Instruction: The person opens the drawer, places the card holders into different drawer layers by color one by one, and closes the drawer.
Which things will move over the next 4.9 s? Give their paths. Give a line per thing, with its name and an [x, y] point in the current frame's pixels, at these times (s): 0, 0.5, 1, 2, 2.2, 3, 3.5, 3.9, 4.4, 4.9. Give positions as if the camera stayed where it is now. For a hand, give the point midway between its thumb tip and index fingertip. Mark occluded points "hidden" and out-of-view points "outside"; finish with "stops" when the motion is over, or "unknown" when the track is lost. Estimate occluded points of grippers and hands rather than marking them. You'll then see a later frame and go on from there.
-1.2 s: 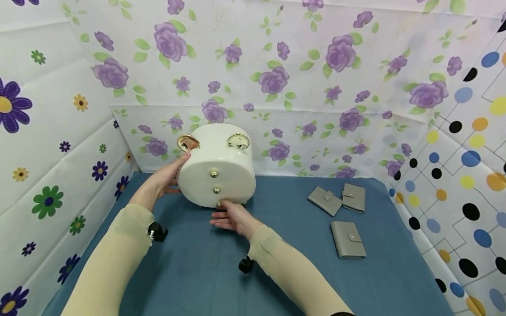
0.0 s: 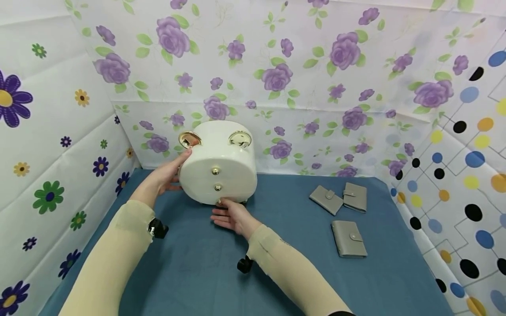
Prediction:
cream bottom drawer with gold knob: [219, 199] [220, 199] [220, 199] [218, 206] [217, 208] [217, 214] stops
right hand: [217, 200] [217, 200] [217, 202] [215, 215] [214, 218] [214, 230] [213, 233] [215, 236] [241, 234] [276, 220]

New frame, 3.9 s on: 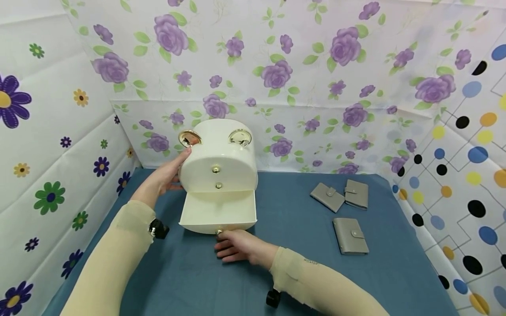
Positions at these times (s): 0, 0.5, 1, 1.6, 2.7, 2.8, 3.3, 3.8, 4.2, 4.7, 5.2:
gray card holder: [351, 235] [351, 235] [351, 235] hidden [349, 236] [349, 236] [349, 237] [347, 237] [343, 232] [335, 226] [315, 218]
right hand: [216, 235] [242, 233] [277, 218] [317, 231] [338, 234] [338, 234] [337, 234] [336, 234] [334, 230] [326, 223] [307, 215]

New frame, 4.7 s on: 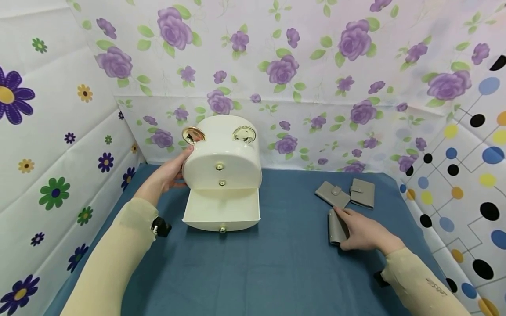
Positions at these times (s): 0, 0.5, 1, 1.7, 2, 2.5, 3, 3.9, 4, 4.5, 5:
gray card holder: [340, 226] [320, 218] [300, 215] [264, 209] [253, 209] [239, 210] [232, 210] [218, 209] [217, 209] [208, 209] [207, 208]
right hand: [331, 223] [311, 215] [291, 211] [258, 205] [247, 204] [234, 207] [227, 207] [213, 208] [212, 208] [204, 208] [201, 204]

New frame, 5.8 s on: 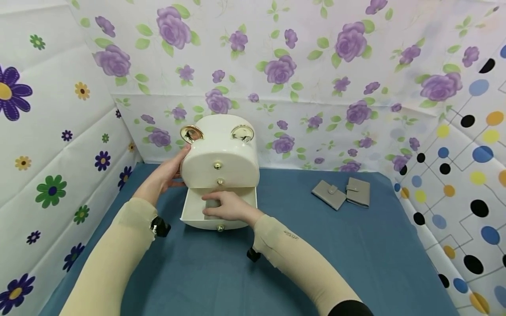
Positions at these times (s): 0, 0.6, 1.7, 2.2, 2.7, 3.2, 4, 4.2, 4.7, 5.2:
right hand: [201, 203] [206, 199] [243, 189] [270, 186] [303, 188] [337, 188] [348, 190] [345, 188] [350, 192] [352, 196]

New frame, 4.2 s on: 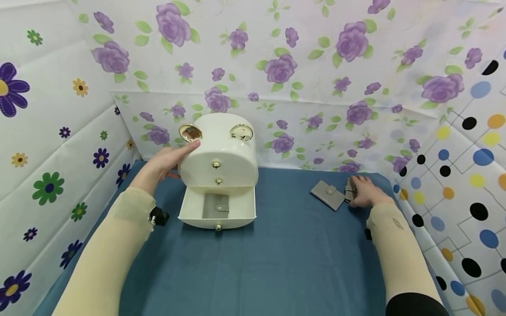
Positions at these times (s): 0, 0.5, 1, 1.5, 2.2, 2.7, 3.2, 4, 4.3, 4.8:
gray card holder: [353, 190] [354, 195] [355, 198] [357, 201] [354, 198] [330, 197] [306, 201] [285, 207] [283, 207] [271, 210]
right hand: [345, 189] [349, 192] [351, 196] [351, 197] [344, 193] [321, 191] [296, 197] [277, 204] [274, 204] [263, 207]

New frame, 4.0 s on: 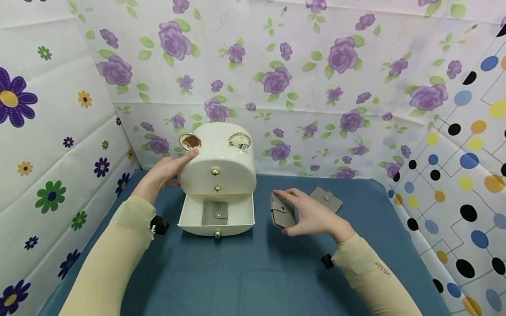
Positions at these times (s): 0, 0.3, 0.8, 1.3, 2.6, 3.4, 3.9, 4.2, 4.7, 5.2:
gray card holder: [283, 211] [281, 211] [270, 214] [257, 217] [242, 215] [235, 214] stops
right hand: [275, 209] [272, 209] [262, 212] [249, 214] [236, 213] [227, 212] stops

